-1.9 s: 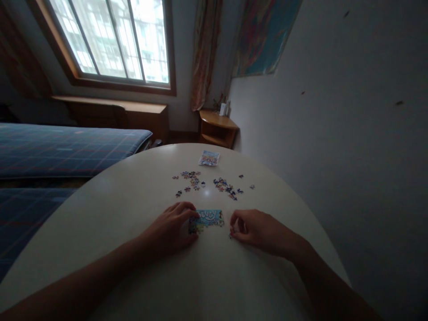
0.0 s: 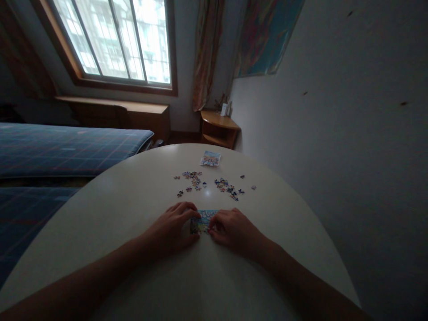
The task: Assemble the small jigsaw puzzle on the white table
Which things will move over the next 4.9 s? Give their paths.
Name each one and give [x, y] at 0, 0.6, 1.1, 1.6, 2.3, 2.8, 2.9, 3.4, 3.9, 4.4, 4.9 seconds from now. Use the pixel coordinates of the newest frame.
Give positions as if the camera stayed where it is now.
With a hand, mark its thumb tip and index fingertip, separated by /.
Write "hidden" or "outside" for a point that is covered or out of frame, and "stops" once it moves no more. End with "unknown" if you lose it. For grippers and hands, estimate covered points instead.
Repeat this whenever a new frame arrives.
small dark multicolored jigsaw piece: hidden hidden hidden hidden hidden hidden hidden hidden [213, 270] [212, 258] [211, 237]
left hand: [193, 234]/[200, 219] [193, 235]/[201, 219] [193, 235]/[200, 220] [193, 235]/[200, 219] [196, 214]/[199, 205] [189, 191]/[189, 177] [184, 194]/[185, 180] [172, 247]/[184, 227] [201, 213]/[209, 207] [201, 227]/[211, 215] [202, 229]/[212, 216]
right hand: [212, 233]/[210, 230] [211, 231]/[207, 228] [215, 229]/[209, 231] [215, 231]/[207, 233] [214, 231]/[207, 233] [214, 231]/[206, 232] [214, 231]/[206, 232] [214, 232]/[206, 232] [220, 238]/[213, 236] [217, 266]/[211, 261] [214, 241]/[212, 238]

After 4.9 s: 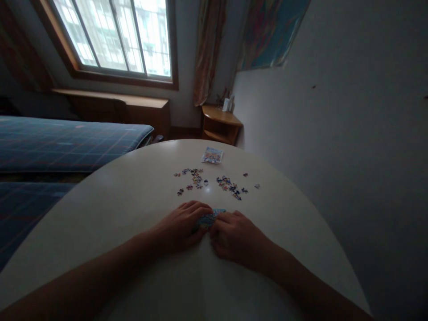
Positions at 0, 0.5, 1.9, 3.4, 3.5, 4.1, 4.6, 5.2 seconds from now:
partly assembled jigsaw puzzle: [209, 219] [209, 219] [209, 219] [211, 211] [211, 210] [210, 207] [210, 204] [209, 203]
left hand: [203, 229]/[214, 216] [202, 227]/[213, 218] [198, 224]/[212, 220] [201, 221]/[211, 210] [200, 221]/[210, 209] [199, 218]/[208, 209] stops
right hand: [215, 242]/[214, 238] [213, 237]/[212, 228] [213, 238]/[216, 238] [215, 224]/[215, 224] [216, 223]/[215, 223] [217, 218]/[213, 217] [218, 219]/[209, 212] [218, 220]/[210, 211]

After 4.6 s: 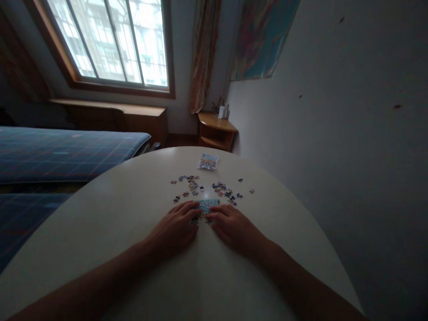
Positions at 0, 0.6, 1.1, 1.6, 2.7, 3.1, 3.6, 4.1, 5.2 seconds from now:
left hand: [192, 225]/[203, 213] [193, 225]/[203, 213] [192, 224]/[198, 209] [193, 224]/[199, 210] [187, 216]/[199, 208] [191, 216]/[200, 209] stops
right hand: [213, 225]/[205, 218] [214, 226]/[206, 218] [215, 226]/[209, 215] [214, 225]/[216, 202] [213, 224]/[214, 202] [214, 224]/[214, 203] [213, 223]/[213, 205] stops

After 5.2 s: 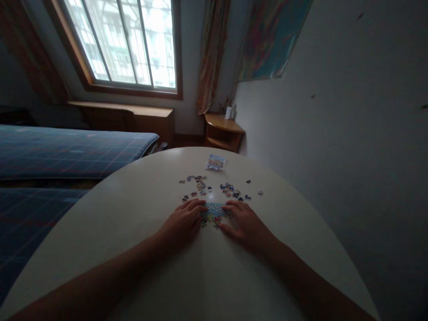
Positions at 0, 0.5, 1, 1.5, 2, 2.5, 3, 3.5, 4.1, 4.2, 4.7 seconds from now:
small pastel jigsaw piece: hidden hidden hidden hidden hidden hidden hidden [218, 246] [219, 240] [221, 234] [221, 226]
left hand: [200, 216]/[208, 211] [199, 217]/[208, 211] [200, 216]/[208, 211] [200, 216]/[206, 210] [198, 206]/[204, 192] [192, 210]/[196, 199] [196, 214]/[202, 210] [208, 243]/[223, 240] [202, 226]/[214, 222] [202, 226]/[216, 222] [202, 229]/[218, 227]
right hand: [222, 225]/[221, 208] [221, 225]/[221, 208] [221, 225]/[221, 208] [223, 225]/[221, 208] [226, 223]/[221, 208] [225, 223]/[221, 208] [227, 221]/[224, 208] [226, 225]/[221, 214] [224, 242]/[224, 240] [225, 235]/[225, 234] [225, 228]/[223, 227]

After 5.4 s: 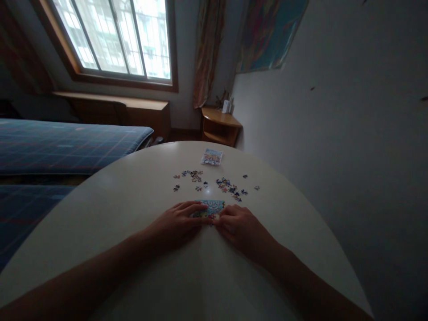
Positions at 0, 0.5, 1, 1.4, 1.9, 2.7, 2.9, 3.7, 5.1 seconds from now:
small black and white jigsaw piece: [177, 188] [177, 188] [177, 188] [177, 188] [177, 188] [177, 188] [177, 188] [177, 188] [169, 200]
left hand: [196, 225]/[214, 221] [195, 224]/[212, 217] [189, 210]/[193, 208] [165, 206]/[165, 204] [166, 207]/[165, 204] [167, 206]/[167, 202] [167, 204]/[166, 201] [170, 198]/[169, 191] [167, 202]/[174, 194]
right hand: [218, 225]/[215, 227] [218, 226]/[213, 228] [218, 226]/[212, 226] [230, 207]/[226, 203] [229, 208]/[223, 202] [228, 210]/[222, 203] [228, 209]/[222, 202] [228, 211]/[222, 203] [225, 212]/[221, 203]

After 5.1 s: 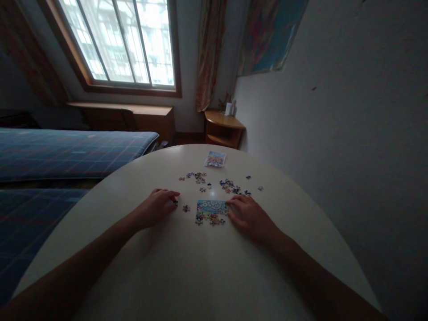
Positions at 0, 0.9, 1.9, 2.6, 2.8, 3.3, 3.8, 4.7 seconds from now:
small black and white jigsaw piece: [175, 201] [178, 209] [212, 222] [214, 224] stops
left hand: [173, 203]/[179, 195] [178, 210]/[178, 208] [206, 224]/[209, 223] [208, 226]/[211, 223] [208, 226]/[211, 224] [209, 226]/[212, 224] [208, 226]/[210, 224] [204, 231]/[212, 224]
right hand: [229, 212]/[225, 203] [229, 213]/[225, 204] [217, 225]/[213, 219] [218, 226]/[216, 221] [217, 227]/[216, 221] [218, 227]/[217, 221] [217, 228]/[217, 222] [219, 231]/[216, 224]

